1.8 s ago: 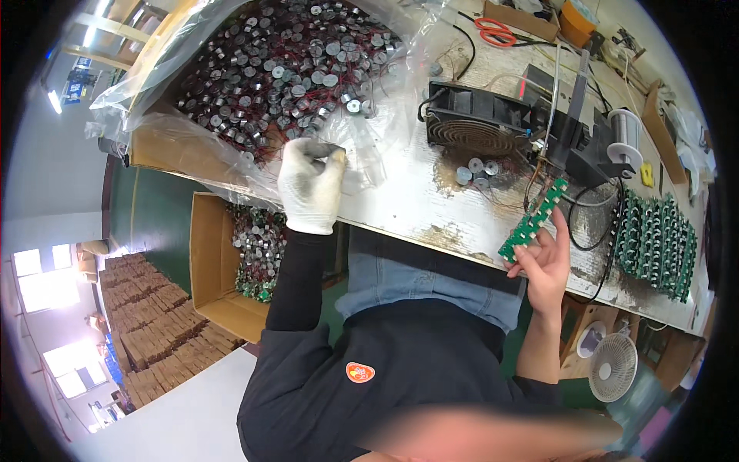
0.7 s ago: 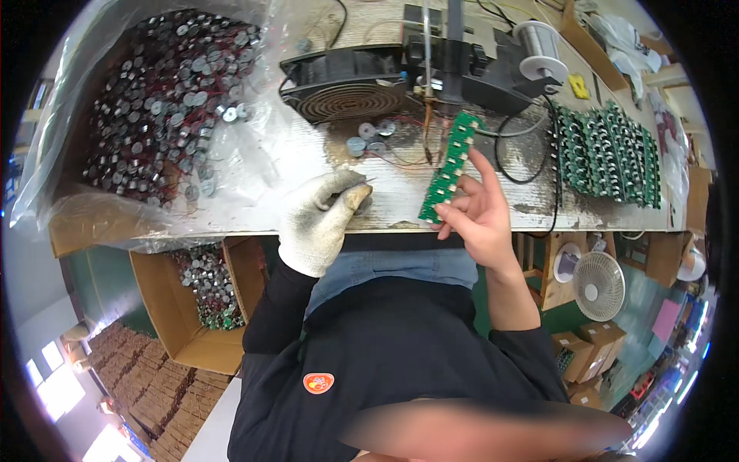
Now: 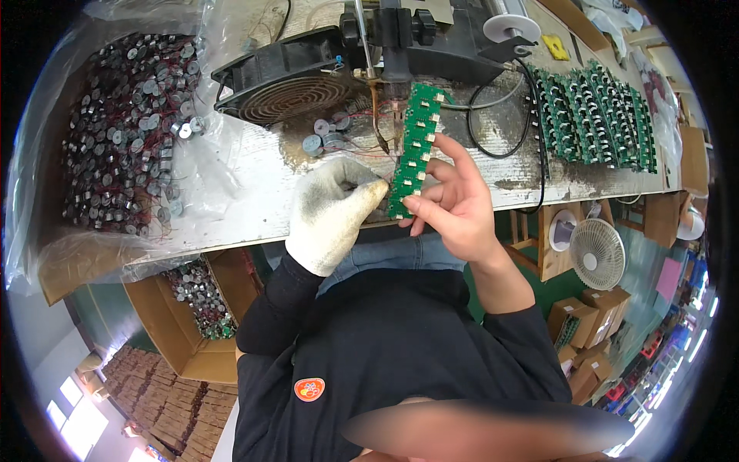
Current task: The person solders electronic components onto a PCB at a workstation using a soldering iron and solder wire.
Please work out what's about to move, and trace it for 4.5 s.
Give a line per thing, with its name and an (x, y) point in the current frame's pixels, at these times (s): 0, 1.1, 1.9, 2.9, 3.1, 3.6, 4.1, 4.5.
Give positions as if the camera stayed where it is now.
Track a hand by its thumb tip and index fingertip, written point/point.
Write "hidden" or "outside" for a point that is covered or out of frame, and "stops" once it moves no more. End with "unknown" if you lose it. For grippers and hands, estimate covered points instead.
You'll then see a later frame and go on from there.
left hand: (378, 186)/(375, 188) (378, 182)/(376, 187) (380, 172)/(378, 178) (168, 205)/(157, 201) (175, 186)/(163, 184) (181, 188)/(175, 175) (114, 188)/(116, 183) (162, 179)/(168, 167)
right hand: (413, 201)/(428, 134) (414, 202)/(430, 135) (412, 201)/(428, 134) (422, 192)/(439, 134) stops

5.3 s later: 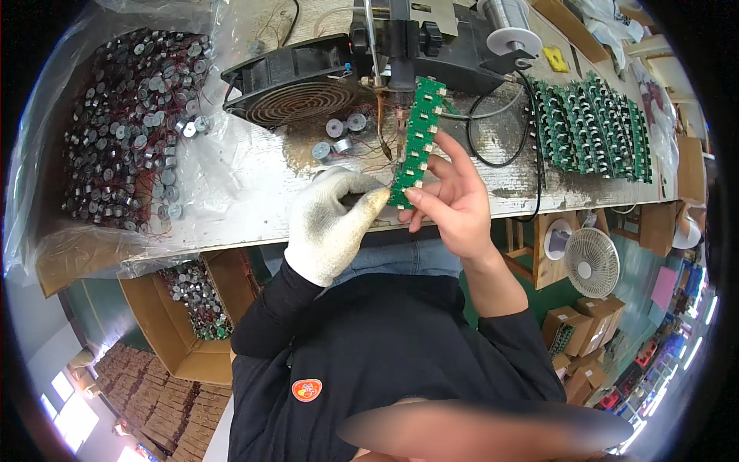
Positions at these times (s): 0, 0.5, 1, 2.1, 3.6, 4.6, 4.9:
green circuit board strip: (418, 143) (421, 140) (424, 137) hidden (437, 134) (426, 134) (430, 133)
left hand: (380, 196)/(376, 193) (380, 185)/(379, 188) (378, 186)/(380, 192) (381, 185)/(381, 189) (191, 186)/(186, 187) (368, 198)/(368, 191) (380, 191)/(380, 186)

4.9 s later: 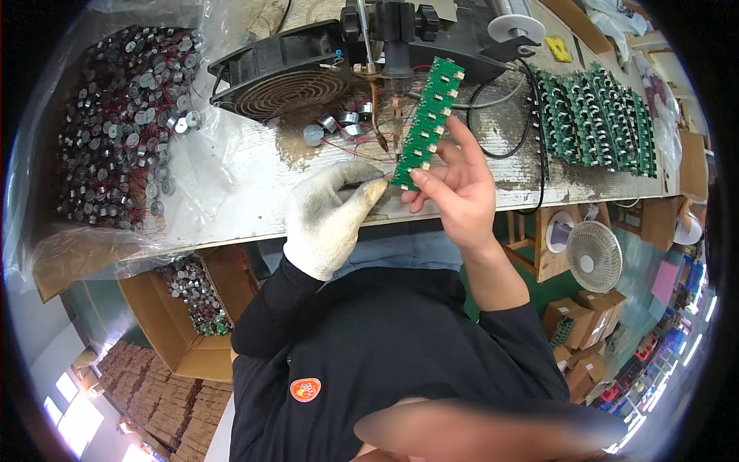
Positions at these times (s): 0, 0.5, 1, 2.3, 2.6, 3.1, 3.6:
green circuit board strip: (430, 122) (429, 114) (433, 104) (431, 111) (429, 116) (433, 139) (430, 262)
left hand: (377, 183)/(377, 178) (377, 177)/(375, 174) (379, 170)/(376, 164) (379, 174)/(377, 171) (377, 176)/(376, 176) (365, 206)/(359, 201) (412, 243)/(417, 227)
right hand: (420, 175)/(442, 113) (418, 168)/(443, 104) (424, 160)/(447, 95) (420, 166)/(446, 102) (418, 168)/(441, 104) (430, 191)/(445, 123) (433, 292)/(458, 245)

